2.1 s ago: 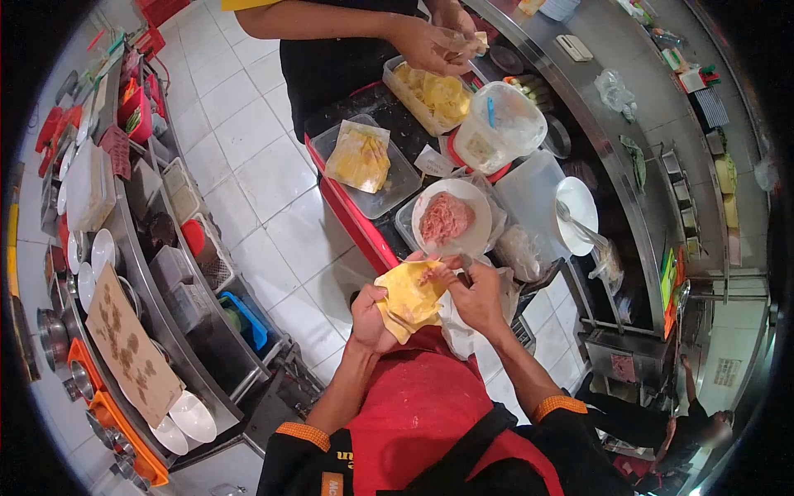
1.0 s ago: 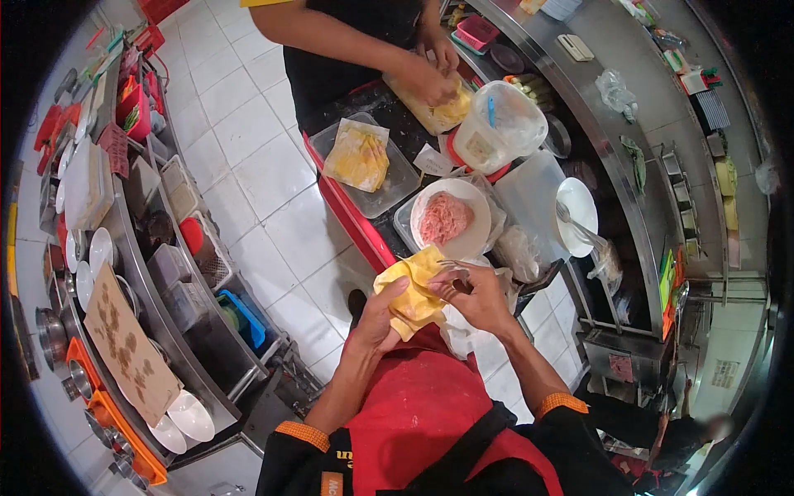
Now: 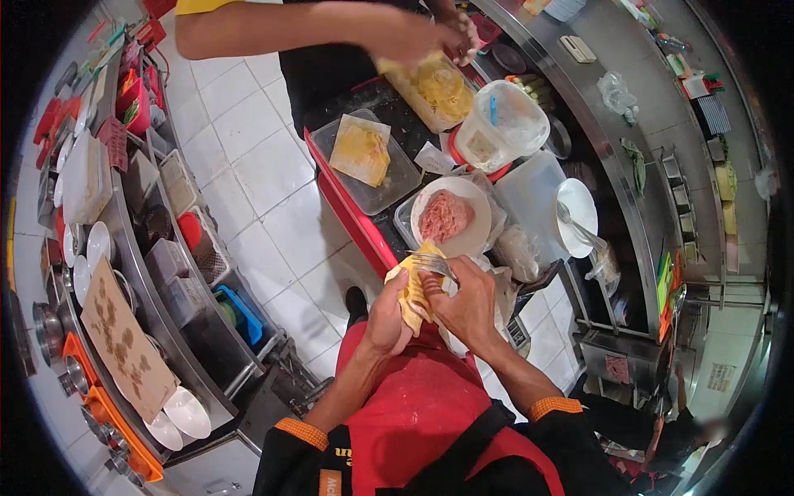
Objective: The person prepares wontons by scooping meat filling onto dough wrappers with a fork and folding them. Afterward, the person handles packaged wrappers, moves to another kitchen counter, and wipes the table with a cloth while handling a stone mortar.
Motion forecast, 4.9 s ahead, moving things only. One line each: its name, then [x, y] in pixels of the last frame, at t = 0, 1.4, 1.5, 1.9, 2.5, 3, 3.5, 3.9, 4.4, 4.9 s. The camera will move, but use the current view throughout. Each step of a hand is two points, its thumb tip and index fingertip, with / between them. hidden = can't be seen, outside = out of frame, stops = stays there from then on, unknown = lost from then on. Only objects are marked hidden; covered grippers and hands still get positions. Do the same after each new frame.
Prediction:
stack of yellow wonton wrappers: [416, 285] [421, 290] [421, 290] [421, 293] [416, 289] [424, 299] [424, 299] [423, 301] [423, 296] [415, 283]
metal fork: [439, 267] [446, 252] [448, 252] [452, 251] [447, 257] [458, 249] [443, 264] [447, 283] [440, 280] [432, 313]
left hand: [399, 269]/[427, 261] [430, 277]/[434, 265] [429, 276]/[434, 264] [426, 279]/[432, 265] [431, 284]/[431, 276] [437, 294]/[439, 277] [444, 303]/[443, 284] [410, 272]/[434, 268] [391, 265]/[435, 266] [416, 284]/[425, 268]
right hand: [429, 276]/[439, 264] [447, 271]/[445, 249] [445, 272]/[443, 249] [443, 273]/[441, 252] [443, 282]/[449, 262] [452, 278]/[451, 257] [453, 288]/[450, 267] [451, 297]/[449, 275] [443, 291]/[446, 270] [443, 329]/[434, 304]

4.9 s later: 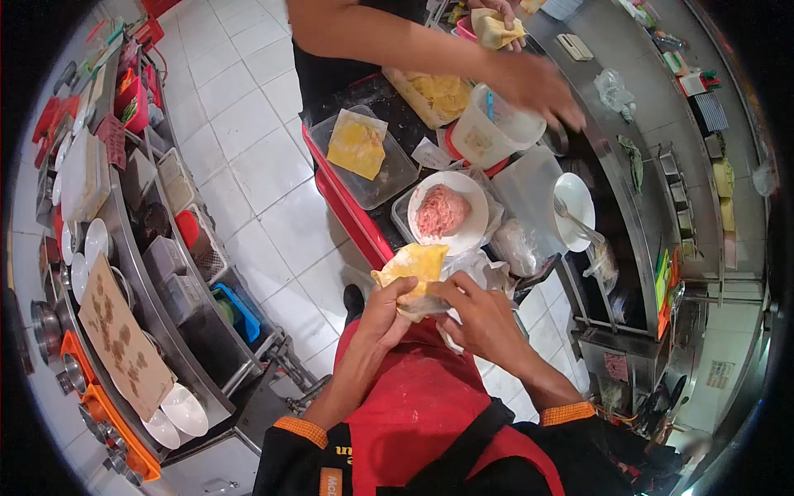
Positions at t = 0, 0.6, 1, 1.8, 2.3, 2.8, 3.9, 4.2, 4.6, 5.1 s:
stack of yellow wonton wrappers: [412, 275] [358, 270] [361, 278] [378, 281] [391, 287] [404, 300] [415, 290] [410, 276] [404, 271] [356, 280]
metal fork: [429, 305] [452, 232] [446, 244] [450, 257] [444, 265] [432, 302] [440, 268] [424, 309] [425, 319] [448, 238]
left hand: [413, 277]/[422, 261] [320, 276]/[346, 246] [326, 285]/[356, 256] [348, 280]/[378, 258] [354, 286]/[388, 263] [381, 284]/[419, 257] [395, 266]/[421, 261] [373, 258]/[420, 253] [363, 261]/[392, 242] [302, 284]/[338, 253]
right hand: [441, 321]/[431, 295] [464, 262]/[462, 238] [458, 265]/[453, 244] [465, 275]/[458, 264] [454, 279]/[451, 265] [431, 293]/[429, 283] [441, 283]/[442, 259] [435, 304]/[424, 281] [442, 321]/[430, 294] [462, 261]/[456, 235]

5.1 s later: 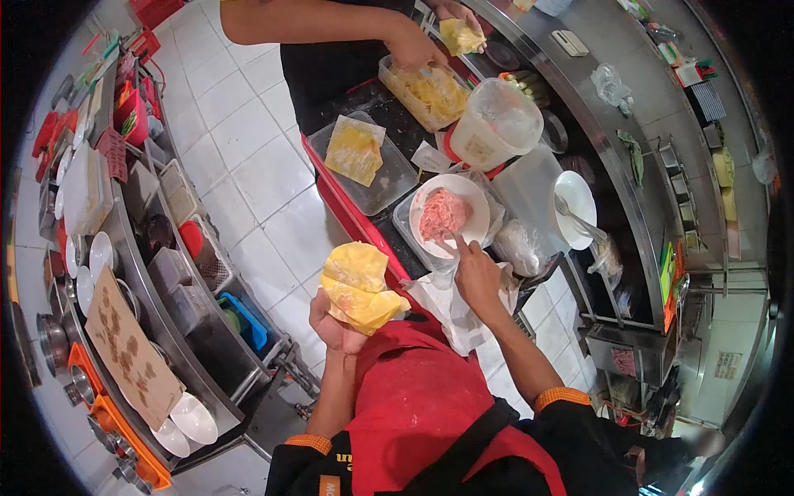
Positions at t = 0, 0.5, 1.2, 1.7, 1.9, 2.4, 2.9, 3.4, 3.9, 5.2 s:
stack of yellow wonton wrappers: [360, 286] [372, 289] [376, 286] [391, 289] [396, 291] [407, 296] [404, 300] [408, 299] [406, 288] [390, 227]
metal fork: [450, 241] [448, 247] [450, 254] [433, 271] [432, 268] [467, 245] [420, 271] [429, 270] [407, 267] [403, 187]
left hand: [307, 292]/[342, 260] [325, 285]/[361, 262] [331, 280]/[368, 258] [351, 275]/[389, 260] [353, 276]/[394, 262] [367, 275]/[411, 259] [352, 265]/[416, 256] [351, 264]/[411, 257] [347, 261]/[414, 263] [352, 246]/[354, 239]
right hand: [465, 263]/[458, 238] [464, 262]/[454, 243] [465, 266]/[457, 251] [450, 285]/[445, 272] [452, 277]/[446, 266] [440, 270]/[435, 266] [435, 288]/[430, 259] [411, 303]/[413, 281] [398, 312]/[408, 275] [380, 218]/[386, 210]

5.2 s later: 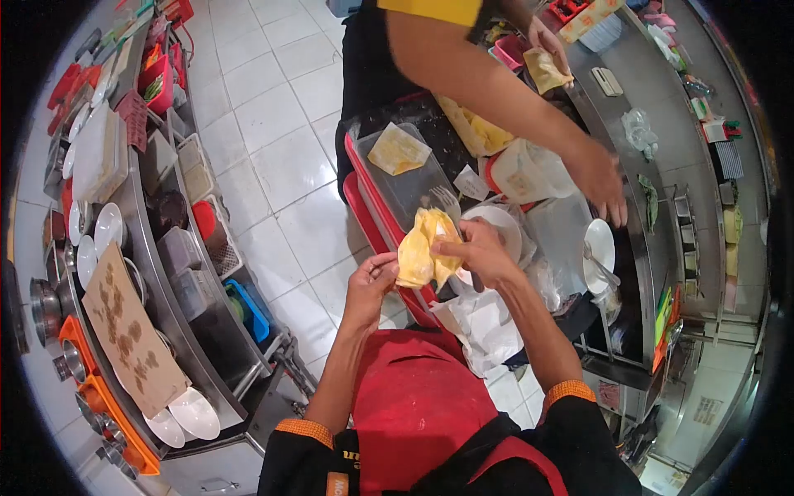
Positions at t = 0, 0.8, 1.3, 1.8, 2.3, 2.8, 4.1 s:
stack of yellow wonton wrappers: [428, 248] [413, 165] stops
metal fork: [452, 213] [478, 262] [480, 257] [484, 269] stops
black smartphone: hidden hidden hidden [584, 323] [566, 317] stops
left hand: [396, 267]/[397, 258] [351, 276]/[353, 269] [415, 281]/[409, 270] [546, 314]/[558, 301] [547, 301]/[556, 287] [543, 305]/[551, 290] [559, 296]/[563, 281]
right hand: [434, 246]/[436, 237] [492, 284]/[490, 268] [498, 298]/[505, 279] [549, 335]/[586, 324] [530, 325]/[569, 307] [530, 320]/[567, 299] [538, 322]/[563, 299]

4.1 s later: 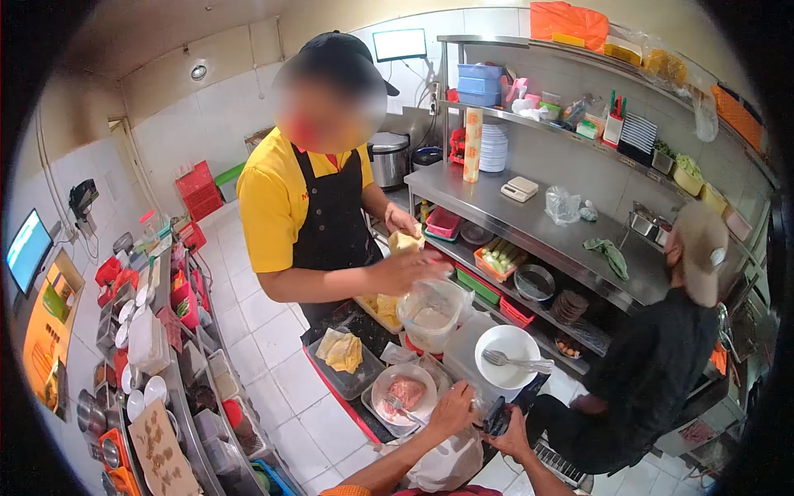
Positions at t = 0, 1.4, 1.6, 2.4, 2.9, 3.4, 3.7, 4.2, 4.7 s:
black smartphone: [496, 417] [434, 463] [438, 462] [454, 451] stops
plastic bag of wonton wrappers: [471, 402] [483, 402] [480, 403] [473, 404] [470, 406] [462, 408] [464, 407] [473, 412] [487, 410]
left hand: [473, 406]/[469, 394] [476, 407]/[476, 399] [472, 410]/[471, 402] [475, 406]/[467, 400] [468, 405]/[461, 400] [466, 414]/[460, 407] [463, 413]/[457, 409] [468, 411]/[477, 395] [478, 405]/[485, 400]
right hand: [481, 436]/[507, 407] [458, 456]/[455, 444] [467, 454]/[463, 437] [478, 407]/[482, 404] [475, 417]/[472, 406] [471, 422]/[469, 409] [474, 411]/[474, 405] [483, 413]/[486, 396] [475, 418]/[486, 403]

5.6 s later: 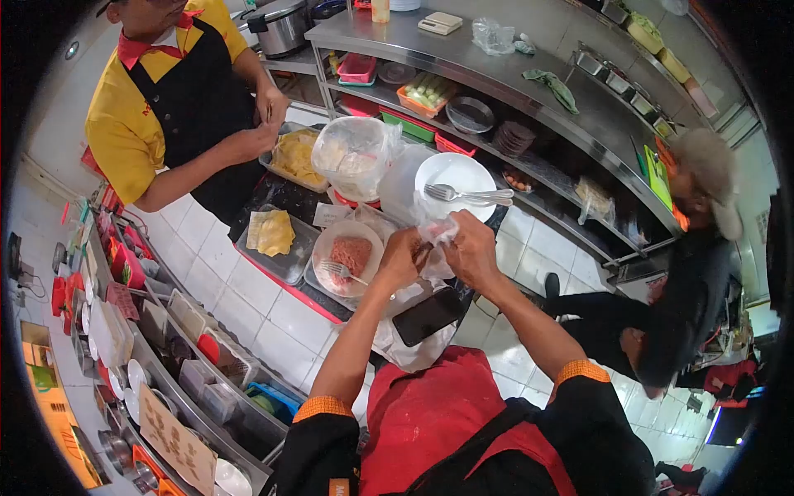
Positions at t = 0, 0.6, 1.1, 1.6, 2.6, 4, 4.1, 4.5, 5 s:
plastic bag of wonton wrappers: [437, 248] [411, 259] [378, 269] [350, 271] [346, 277] [356, 275] [350, 268] [330, 273] [330, 269]
left hand: [432, 247]/[430, 236] [332, 203]/[361, 221] [327, 274]/[360, 246] [312, 280]/[344, 250] [292, 294]/[329, 251] [313, 289]/[347, 254] [311, 282]/[344, 251] [297, 294]/[330, 250] [302, 299]/[328, 261]
right hand: [444, 240]/[443, 230] [434, 286]/[435, 256] [397, 292]/[426, 232] [408, 302]/[405, 263] [403, 255]/[417, 282] [339, 233]/[365, 253] [321, 227]/[349, 245] [292, 219]/[337, 241] [268, 192]/[328, 217]

